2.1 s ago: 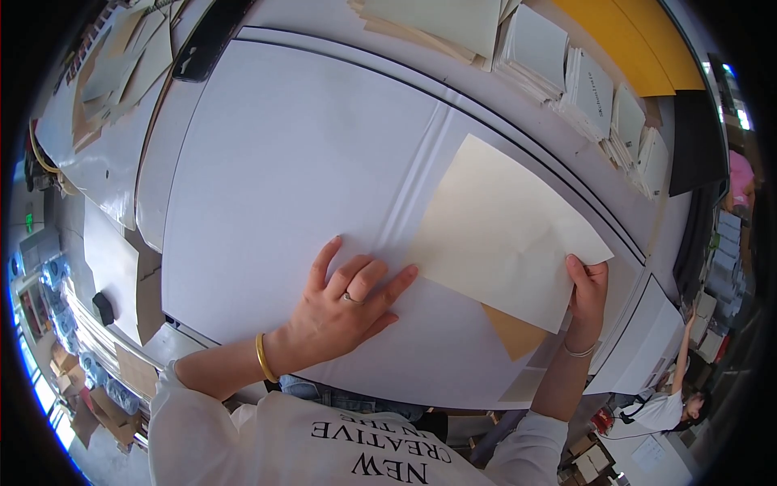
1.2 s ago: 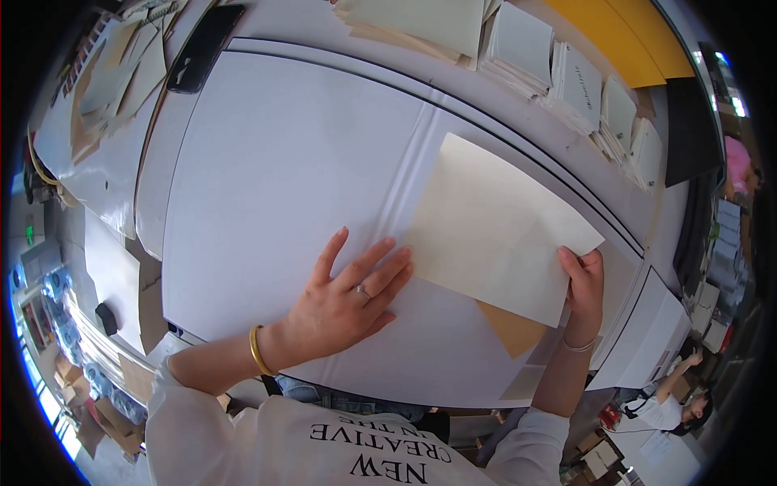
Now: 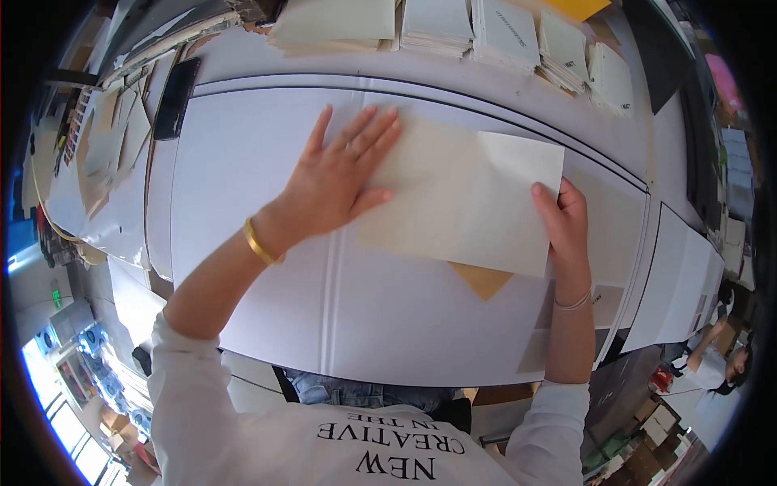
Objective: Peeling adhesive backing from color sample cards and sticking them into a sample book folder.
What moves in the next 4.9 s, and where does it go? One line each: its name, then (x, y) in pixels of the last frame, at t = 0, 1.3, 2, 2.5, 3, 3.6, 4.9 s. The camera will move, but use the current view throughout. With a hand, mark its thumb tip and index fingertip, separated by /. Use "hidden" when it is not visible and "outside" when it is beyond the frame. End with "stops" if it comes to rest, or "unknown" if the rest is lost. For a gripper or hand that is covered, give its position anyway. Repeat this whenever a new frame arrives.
large brown backing paper: (482, 279) (537, 265) (536, 262) (537, 262) (539, 262) (538, 255) (562, 229)
left hand: (392, 205)/(392, 133) (405, 258)/(432, 203) (404, 237)/(428, 175) (403, 134)/(406, 98) (389, 120)/(375, 90) (388, 113)/(381, 69) (448, 287)/(483, 230)
right hand: (534, 185)/(528, 177) (544, 193)/(545, 180) (546, 186)/(542, 178) (550, 186)/(546, 178) (553, 186)/(549, 176) (551, 182)/(547, 174) (585, 196)/(591, 188)

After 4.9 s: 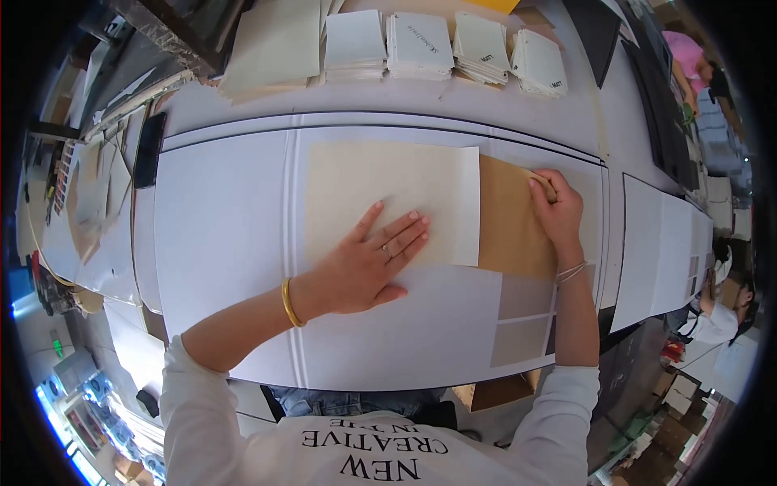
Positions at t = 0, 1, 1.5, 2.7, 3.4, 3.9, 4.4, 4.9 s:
large brown backing paper: (515, 219) (507, 212) hidden (508, 210) (542, 208) stops
left hand: (403, 292)/(425, 232) (362, 143)/(364, 99) (388, 215)/(392, 131) (387, 118)/(387, 104) (439, 273)/(444, 208) (422, 162)/(423, 110) (458, 248)/(470, 191) (458, 228)/(462, 172)

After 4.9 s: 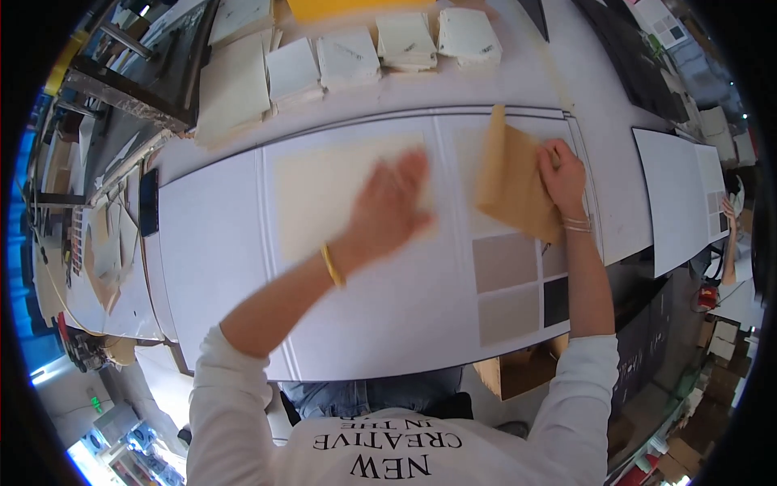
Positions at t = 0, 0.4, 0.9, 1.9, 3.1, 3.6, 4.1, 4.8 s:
large brown backing paper: (515, 176) (533, 180) (531, 181) (527, 176) hidden hidden hidden hidden
left hand: (430, 215)/(420, 160) (445, 244)/(447, 187) (413, 232)/(426, 187) (440, 226)/(451, 194) (481, 278)/(476, 232) (446, 274)/(426, 212) (427, 278)/(447, 264) (280, 96)/(283, 96)
right hand: (539, 147)/(545, 147) (539, 147)/(543, 149) (540, 146)/(544, 147) (539, 142)/(543, 143) (549, 354)/(540, 355) (574, 271)/(601, 247) (457, 271)/(468, 229) (452, 298)/(452, 273)

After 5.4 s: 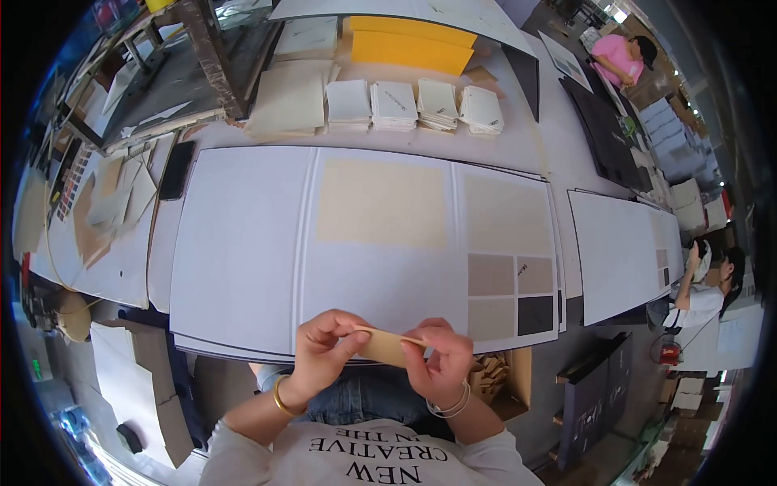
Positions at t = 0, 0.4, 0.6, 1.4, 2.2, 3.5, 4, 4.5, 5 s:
small plain white sample card: (388, 341) (402, 344) (403, 338) (383, 313) (338, 360) (353, 272) stops
small brown backing paper: (388, 347) (412, 336) (416, 328) (394, 299) (367, 341) (387, 307) stops
left hand: (363, 332)/(365, 327) (388, 363)/(395, 348) (387, 353)/(395, 334) (375, 332)/(380, 310) (353, 337)/(347, 331) (327, 337)/(328, 301) unknown
right hand: (402, 340)/(425, 331) (384, 360)/(402, 355) (392, 351)/(405, 343) (377, 326)/(386, 321) (368, 343)/(375, 320) (390, 269)/(395, 272) stops

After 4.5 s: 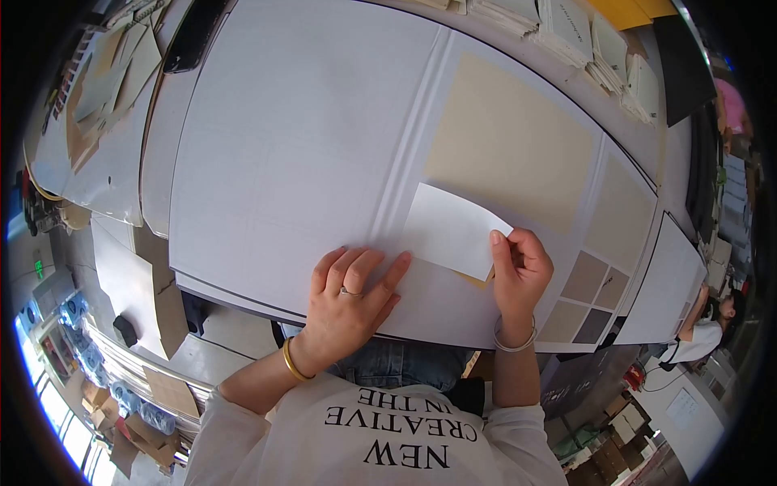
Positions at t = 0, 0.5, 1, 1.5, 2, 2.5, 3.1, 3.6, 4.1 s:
small brown backing paper: (477, 281) (478, 281) (477, 278) (530, 251) (551, 248) (541, 338) hidden hidden hidden
small white card with printed text: (566, 22) (566, 22) (566, 22) (566, 22) (566, 22) (566, 22) (556, 16) (546, 335) (546, 321)
small brown backing paper: hidden hidden hidden hidden hidden hidden hidden (528, 342) (551, 307)
right hand: (494, 233)/(497, 238) (492, 232)/(496, 237) (488, 229)/(494, 234) (543, 251)/(551, 255) (569, 249)/(578, 249) (543, 341)/(546, 338) (564, 356)/(565, 354) (538, 325)/(569, 320) (516, 324)/(536, 327)

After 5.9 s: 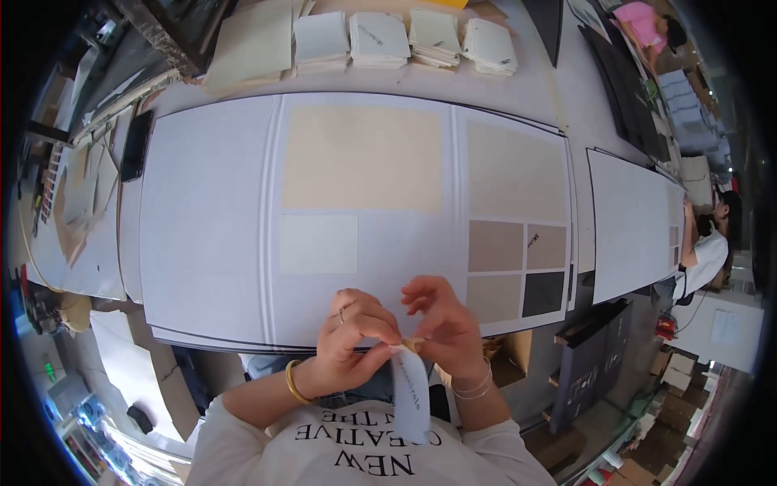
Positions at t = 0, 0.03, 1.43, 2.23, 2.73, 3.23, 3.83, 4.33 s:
small white card with printed text: (410, 392) (417, 389) (411, 248) (411, 247) (412, 247) (403, 245) stops
small brown backing paper: (413, 345) (411, 343) (450, 281) (450, 281) (451, 278) (463, 251) (512, 244) hidden
left hand: (393, 340)/(389, 337) (394, 343)/(390, 339) (362, 321)/(372, 285) (364, 315)/(372, 286) (382, 311)/(390, 262) (402, 306)/(405, 249) (425, 323)/(445, 280) (402, 96)/(409, 82)
right hand: (412, 343)/(421, 318) (406, 347)/(417, 316) (447, 239)/(448, 237) (446, 239)/(449, 239) (443, 238)/(447, 236) (481, 242)/(489, 241) (539, 249)/(540, 244) (510, 331)/(508, 325)

